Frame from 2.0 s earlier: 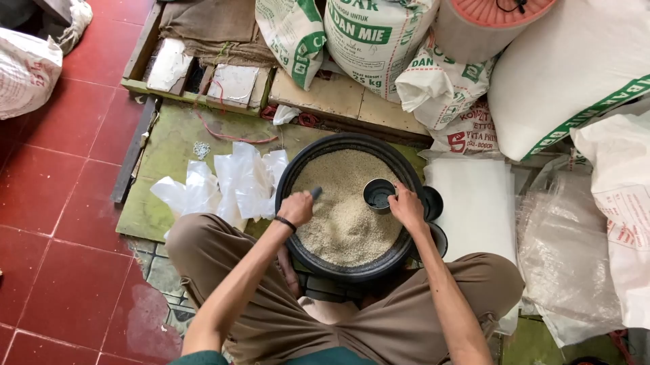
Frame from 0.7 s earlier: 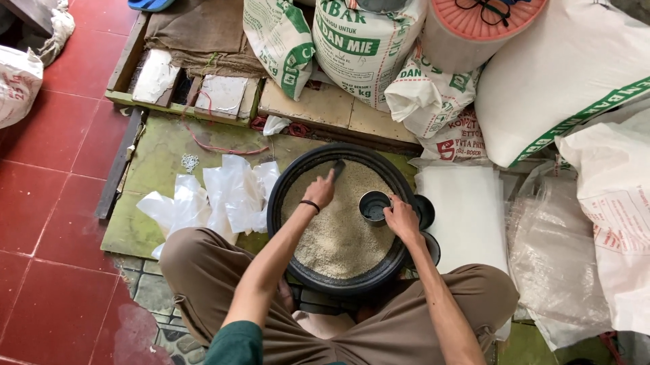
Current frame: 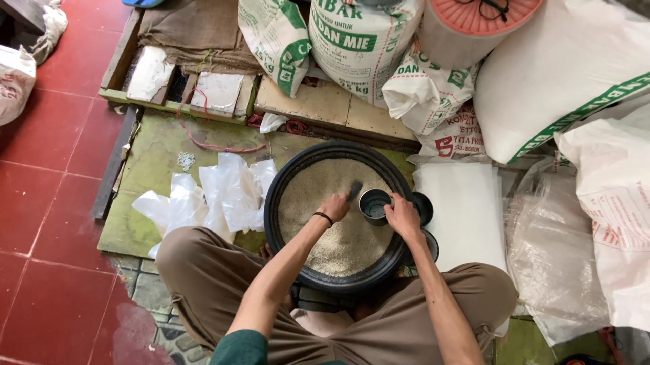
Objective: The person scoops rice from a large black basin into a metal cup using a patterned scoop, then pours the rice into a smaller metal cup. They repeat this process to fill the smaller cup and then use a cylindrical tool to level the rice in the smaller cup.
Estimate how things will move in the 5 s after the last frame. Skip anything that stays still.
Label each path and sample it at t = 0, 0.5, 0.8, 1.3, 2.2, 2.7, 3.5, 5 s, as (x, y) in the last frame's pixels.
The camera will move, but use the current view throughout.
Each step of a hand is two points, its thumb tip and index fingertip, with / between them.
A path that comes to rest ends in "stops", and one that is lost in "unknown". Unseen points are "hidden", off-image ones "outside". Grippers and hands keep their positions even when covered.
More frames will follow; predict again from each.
gray plastic pipe: (352, 192) (330, 210) (311, 221) (307, 224) (295, 229) (282, 237) stops
small metal cup: (375, 205) (374, 208) (375, 209) (374, 212) (321, 194) stops
green and white patterned scoop mug: (430, 246) (430, 246) (430, 246) (430, 246) (430, 246) (430, 246) (430, 266) (361, 236)
left hand: (348, 205)/(348, 197) (325, 225)/(327, 212) (307, 237)/(307, 225) (304, 232)/(304, 227) (301, 210)/(295, 197) (320, 197)/(315, 182) (337, 262)/(335, 236) (328, 250)/(327, 239)
right hand: (389, 207)/(390, 197) (387, 208)/(388, 200) (387, 208)/(389, 200) (385, 210)/(390, 202) (336, 207)/(336, 192) (431, 214)/(436, 207) (450, 255)/(455, 253) (365, 237)/(386, 245)

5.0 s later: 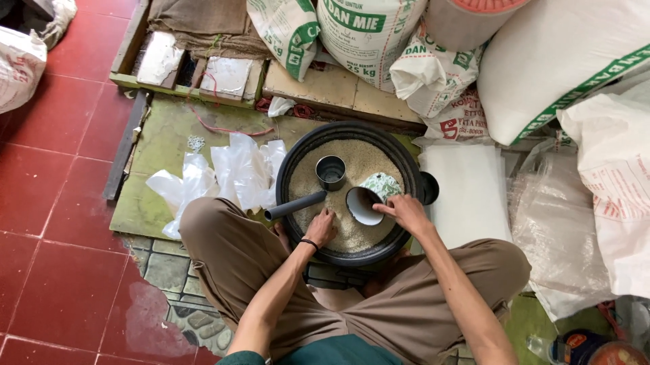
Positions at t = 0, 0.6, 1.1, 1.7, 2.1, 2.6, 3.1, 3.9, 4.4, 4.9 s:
green and white patterned scoop mug: (373, 198) (372, 195) (381, 170) (374, 185) (368, 197) (366, 198) (363, 197) (378, 171) (375, 166) (362, 183)
left hand: (335, 228)/(333, 218) (337, 222)/(334, 220) (342, 224)/(336, 208) (340, 234)/(340, 222) (340, 234)/(340, 223) (339, 227)/(338, 217) (340, 228)/(340, 216) (345, 227)/(344, 207) (345, 231)/(343, 213) (345, 221)/(342, 208)
right hand: (373, 210)/(393, 218) (376, 209)/(384, 200) (380, 201)/(376, 191) (370, 214)/(367, 204) (361, 223)/(361, 219) (369, 222)/(376, 216) (362, 223)/(372, 212) (376, 202)/(387, 191) (369, 200)/(380, 194) (358, 217)/(373, 213)

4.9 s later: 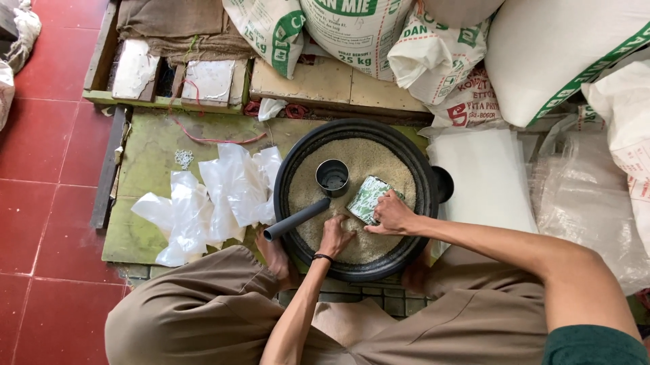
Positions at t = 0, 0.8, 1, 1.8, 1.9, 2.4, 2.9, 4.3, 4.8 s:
green and white patterned scoop mug: (372, 200) (379, 198) (383, 196) (376, 195) (377, 192) (383, 192) stops
left hand: (355, 233)/(350, 218) (359, 224)/(356, 222) (362, 241)/(349, 247) (367, 247)/(371, 229) (366, 243)/(365, 228) (356, 256)/(349, 254) (366, 246)/(360, 235) (364, 229)/(367, 214) (363, 250)/(373, 231)
right hand: (368, 229)/(384, 222) (391, 200)/(410, 195) (385, 196)/(403, 192) (375, 223)/(387, 209) (378, 218)/(388, 205) (395, 191)/(399, 181) (379, 218)/(388, 204) (381, 219)/(392, 208) (382, 223)/(393, 211)

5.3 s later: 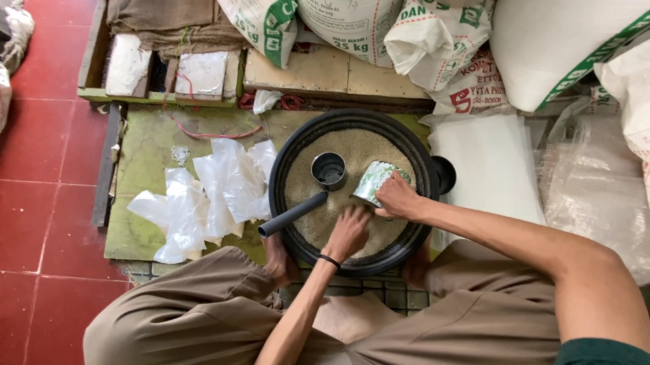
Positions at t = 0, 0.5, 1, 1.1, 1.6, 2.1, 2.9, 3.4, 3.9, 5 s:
small metal cup: (328, 169) (328, 169) (328, 169) (328, 169) (328, 169) (328, 169) (328, 169) (328, 169) (328, 169) (355, 212)
green and white patterned scoop mug: (378, 184) (379, 184) (382, 181) (377, 185) (378, 183) (378, 181) (374, 183) (374, 184) (373, 183) (396, 194)
left hand: (366, 233)/(369, 217) (369, 234)/(369, 221) (355, 252)/(345, 246) (356, 250)/(348, 246) (370, 240)/(363, 229) (372, 248)/(368, 245) (352, 226)/(332, 206) (349, 213)/(340, 208) (340, 211)/(337, 208) (340, 211)/(348, 197)
right hand: (376, 212)/(391, 201) (379, 212)/(392, 200) (396, 182)/(406, 174) (386, 190)/(396, 183) (384, 206)/(389, 196) (382, 206)/(387, 194) (380, 211)/(390, 198) (378, 213)/(392, 197) (378, 210)/(392, 197) (404, 196)/(427, 202)

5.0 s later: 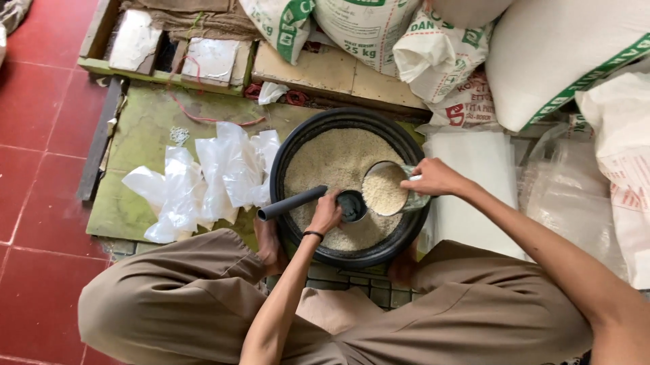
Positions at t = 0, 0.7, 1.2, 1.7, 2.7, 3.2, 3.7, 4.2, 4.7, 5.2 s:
left hand: (337, 203)/(345, 190) (339, 198)/(344, 191) (341, 192)/(344, 200) (339, 195)/(344, 199) (338, 194)/(344, 197) (338, 195)/(343, 196) (339, 195)/(344, 195) (339, 195)/(344, 198) (340, 195)/(335, 204) (339, 196)/(335, 207)
right hand: (402, 190)/(422, 198) (394, 193)/(408, 188) (387, 192)/(402, 186) (384, 192)/(398, 186) (380, 195)/(397, 187) (378, 198)/(395, 189) (379, 197)/(396, 188) (381, 198)/(403, 195) (382, 202)/(408, 193) (380, 204)/(395, 194)

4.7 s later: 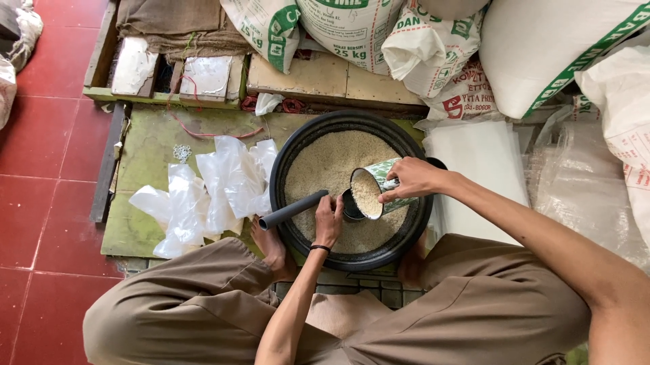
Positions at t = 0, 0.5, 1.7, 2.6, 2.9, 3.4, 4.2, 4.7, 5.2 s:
left hand: (340, 197)/(336, 207) (339, 198)/(336, 210) (342, 205)/(341, 218) (341, 204)/(337, 224) (341, 200)/(336, 218) (341, 205)/(339, 220) (343, 208)/(344, 224) stops
right hand: (381, 201)/(406, 191) (378, 204)/(393, 192) (378, 201)/(390, 187) stops

